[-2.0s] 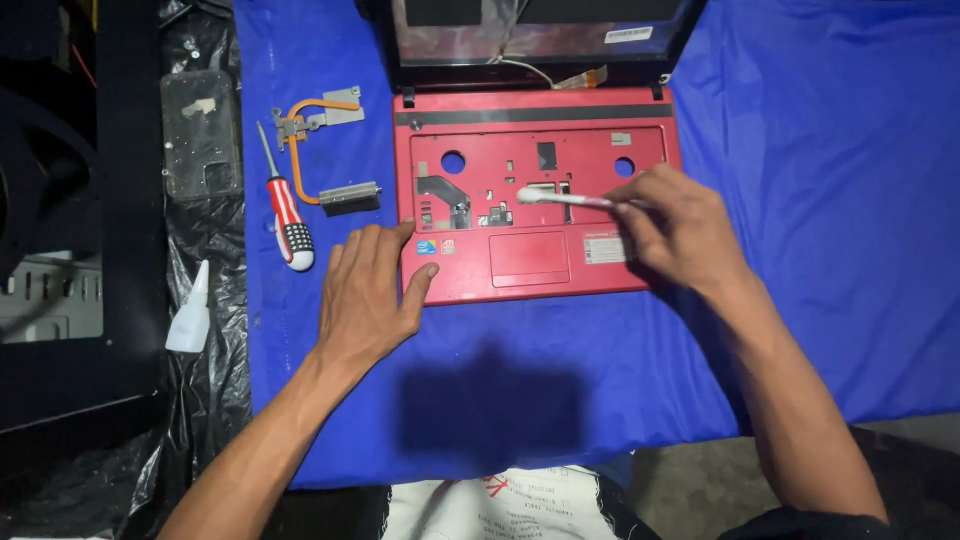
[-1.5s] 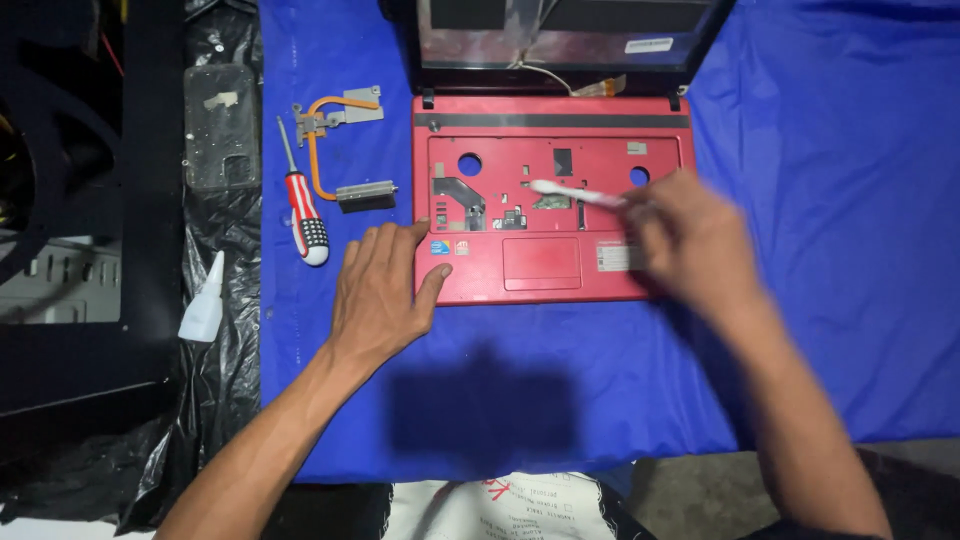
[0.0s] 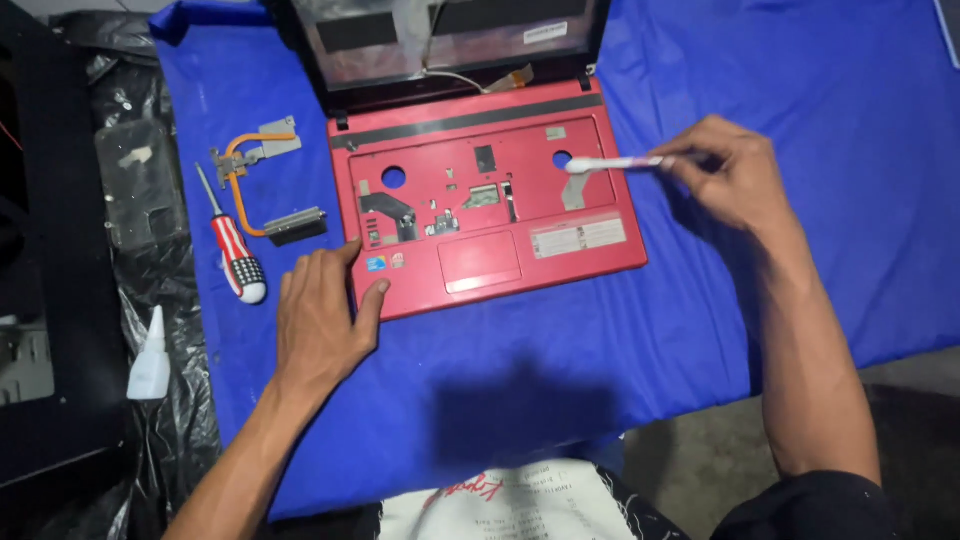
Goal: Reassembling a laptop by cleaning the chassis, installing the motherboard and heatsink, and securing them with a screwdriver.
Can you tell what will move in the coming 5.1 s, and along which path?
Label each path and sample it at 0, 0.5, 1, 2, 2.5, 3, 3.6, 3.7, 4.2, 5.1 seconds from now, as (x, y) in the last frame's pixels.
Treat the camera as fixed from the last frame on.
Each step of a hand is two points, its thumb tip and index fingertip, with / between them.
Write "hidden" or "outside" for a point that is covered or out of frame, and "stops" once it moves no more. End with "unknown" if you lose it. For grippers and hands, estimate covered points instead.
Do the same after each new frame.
red Acer laptop: (483, 187) (483, 187) (484, 186) (496, 205) (515, 134) (498, 93) (489, 177) stops
white and pink toothbrush: (633, 162) (583, 117) (610, 163) (669, 262) (774, 90) outside (618, 92) (600, 102) (616, 196) (602, 205)
left hand: (383, 282)/(357, 247) (327, 122)/(269, 72) outside (388, 330)/(386, 277) (323, 211)/(314, 150) outside/(277, 58) (337, 90)/(325, 124) (338, 99)/(325, 112) (469, 303)/(461, 291) (560, 234)/(573, 230)
right hand: (670, 155)/(655, 145) (598, 125)/(617, 91) outside (662, 231)/(636, 213) (672, 122)/(667, 88) outside/(672, 25) (599, 107)/(611, 138) (592, 109)/(606, 127) (596, 200)/(593, 185) (624, 219)/(613, 209)

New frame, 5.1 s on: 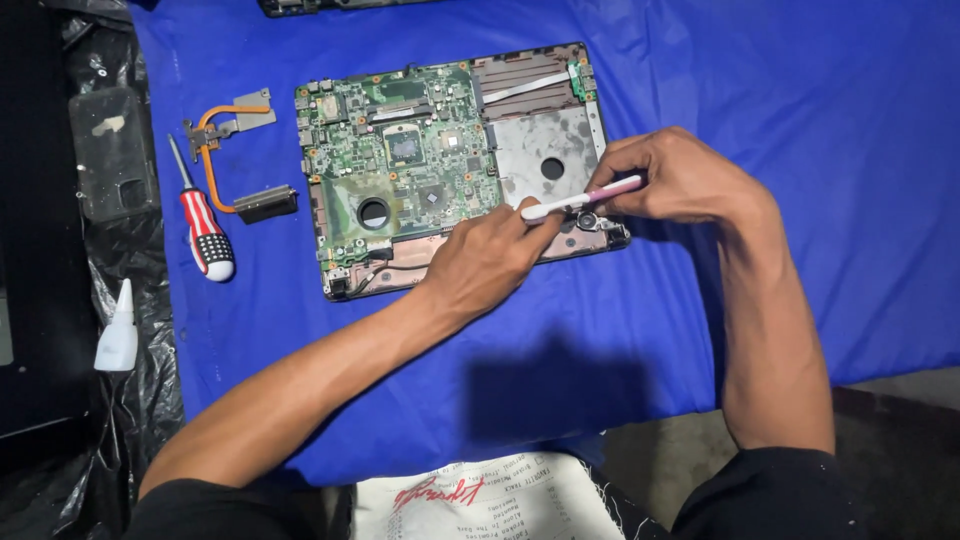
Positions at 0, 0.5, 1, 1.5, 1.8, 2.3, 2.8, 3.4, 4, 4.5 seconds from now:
white and pink toothbrush: (583, 198) (584, 192) (587, 193) (583, 191) (589, 189) (579, 191) (574, 186) (603, 163) (620, 143) (639, 126)
left hand: (534, 228)/(549, 223) (546, 225)/(557, 217) (553, 230)/(569, 217) (549, 228)/(566, 217) (541, 230)/(565, 214) (546, 234)/(575, 215) (564, 223)/(581, 209) (583, 221)/(581, 205) (572, 223)/(587, 204) (221, 186)/(224, 160)
right hand: (606, 214)/(595, 202) (606, 219)/(603, 206) (605, 221)/(605, 206) (605, 215)/(605, 202) (611, 219)/(610, 203) (608, 210)/(607, 196) (607, 213)/(613, 196) (623, 206)/(620, 195) (620, 175)/(620, 168) (653, 123)/(656, 125)

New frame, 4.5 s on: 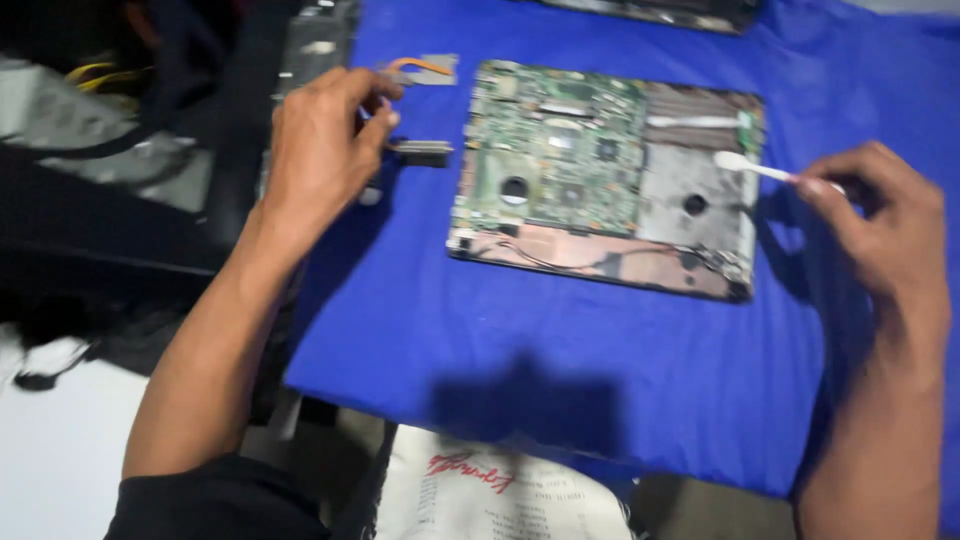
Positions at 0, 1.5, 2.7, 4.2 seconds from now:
white and pink toothbrush: (786, 177) (699, 161) stops
copper pipe heatsink: (402, 105) (474, 239) (521, 144) (523, 149)
left hand: (392, 119)/(403, 98) (473, 201)/(481, 183) (462, 160)/(446, 141) (455, 165)/(453, 140)
right hand: (804, 177)/(804, 181) (509, 185)/(503, 165) (562, 137)/(572, 97) (562, 146)/(561, 126)

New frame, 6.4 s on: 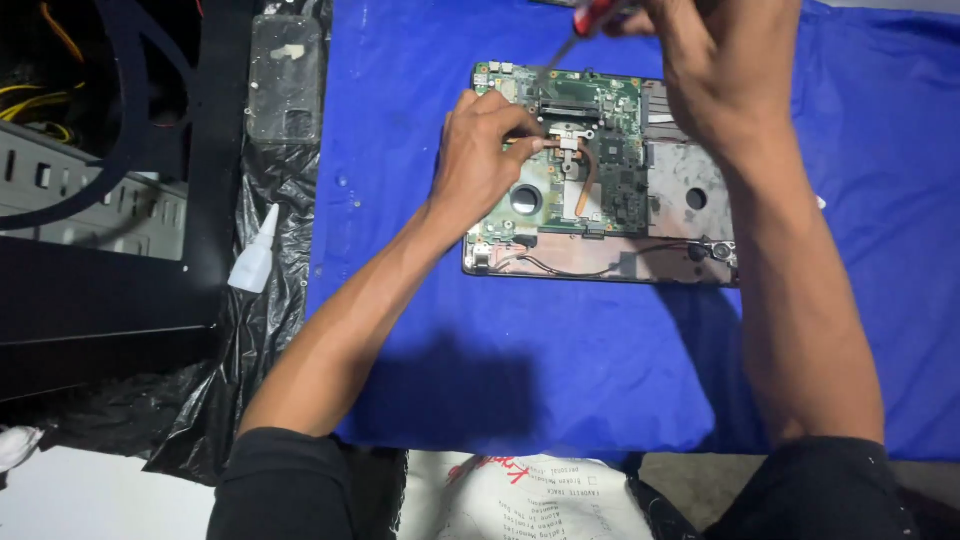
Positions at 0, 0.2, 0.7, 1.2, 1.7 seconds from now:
flag-patterned screwdriver: (588, 21) (602, 56) (596, 65) (595, 63) (586, 67)
right hand: outside/(606, 14) (621, 14)/(634, 7) (605, 36)/(638, 17) (603, 32)/(628, 15) (597, 34)/(614, 33)

